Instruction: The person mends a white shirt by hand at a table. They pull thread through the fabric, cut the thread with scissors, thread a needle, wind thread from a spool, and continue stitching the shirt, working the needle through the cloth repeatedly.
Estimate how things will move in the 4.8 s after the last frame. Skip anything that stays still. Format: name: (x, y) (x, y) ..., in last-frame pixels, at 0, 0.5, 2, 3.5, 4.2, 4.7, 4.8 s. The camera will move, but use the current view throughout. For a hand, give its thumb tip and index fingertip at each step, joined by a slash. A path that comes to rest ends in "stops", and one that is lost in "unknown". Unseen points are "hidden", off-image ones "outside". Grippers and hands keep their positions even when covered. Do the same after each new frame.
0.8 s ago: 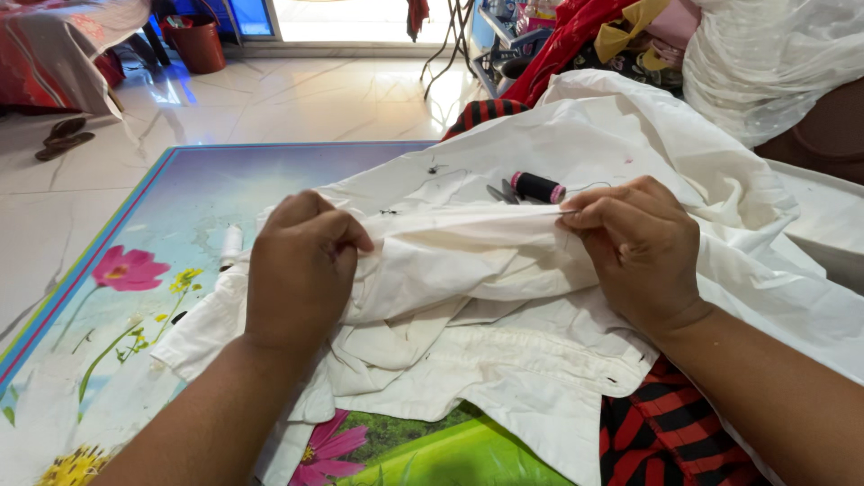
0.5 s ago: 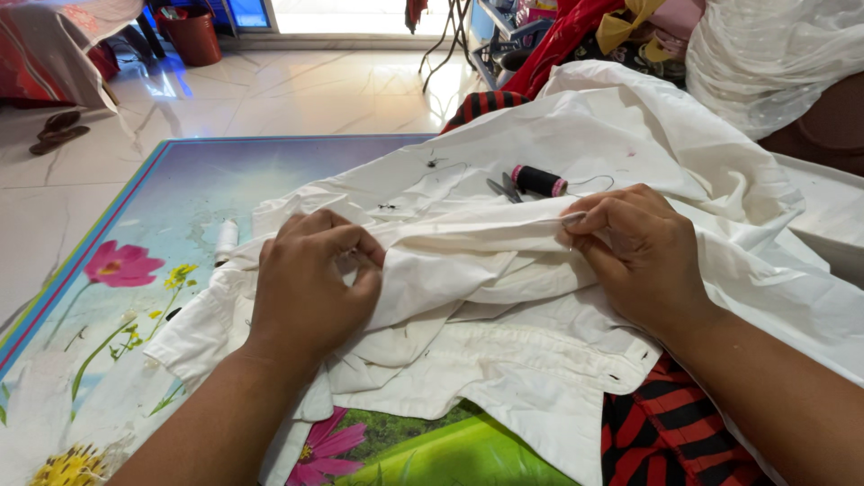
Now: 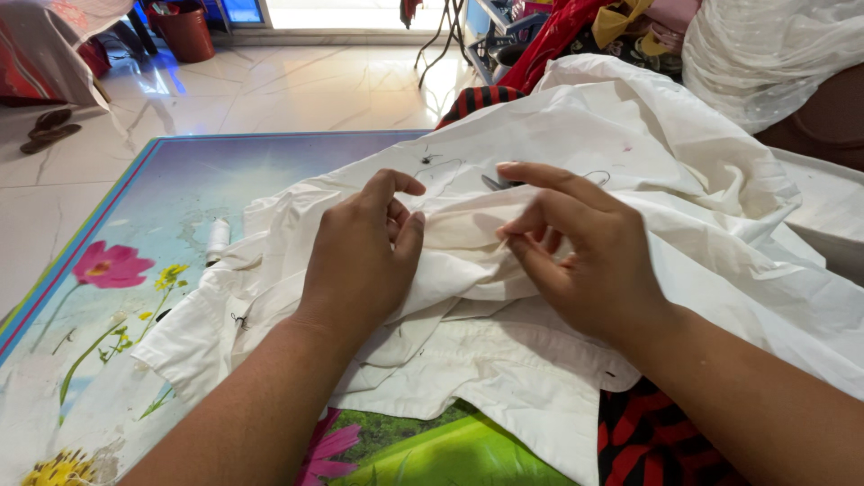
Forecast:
sewing needle with black thread: (499, 244) (460, 246) (468, 271) (483, 245) hidden hidden hidden
left hand: (418, 213)/(417, 197) (439, 249)/(437, 236) (434, 246)/(432, 252) (414, 239)/(410, 245) (350, 230)/(346, 200) (306, 203)/(267, 164) (313, 211)/(291, 183)
right hand: (514, 239)/(520, 232) (471, 253)/(482, 249) (476, 261)/(488, 257) stops

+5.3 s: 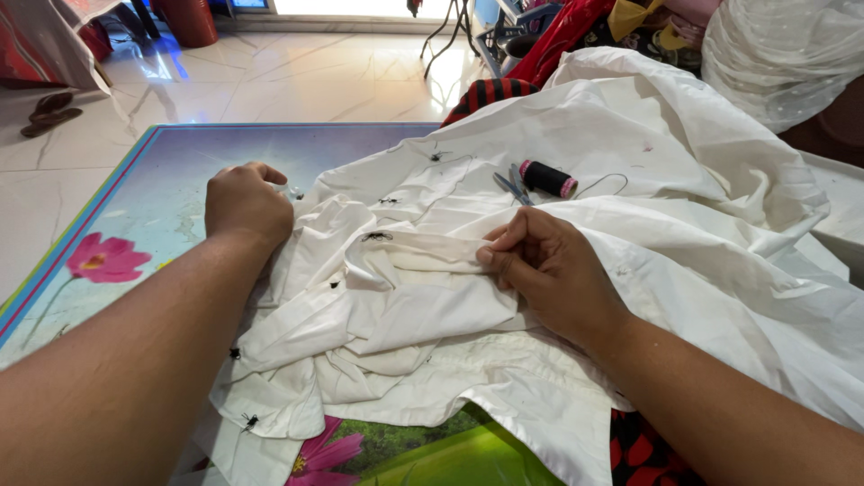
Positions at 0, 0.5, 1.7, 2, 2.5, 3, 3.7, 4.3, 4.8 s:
sewing needle with black thread: hidden (518, 215) (491, 271) (494, 268) (482, 254) (480, 255) hidden hidden (475, 267)
left hand: (281, 190)/(283, 182) (295, 193)/(295, 195) (479, 247)/(452, 238) (471, 257)/(457, 242) (472, 257)/(454, 224) (470, 261)/(461, 231) (470, 261)/(466, 240) (461, 259)/(462, 242) (456, 256)/(455, 239)
right hand: (486, 257)/(505, 257) (497, 249)/(509, 251) (501, 260)/(510, 255) (501, 261)/(507, 256) (501, 256)/(493, 244) (493, 268)/(486, 247) (486, 272)/(480, 257) (478, 300)/(475, 271) (486, 278)/(476, 274)

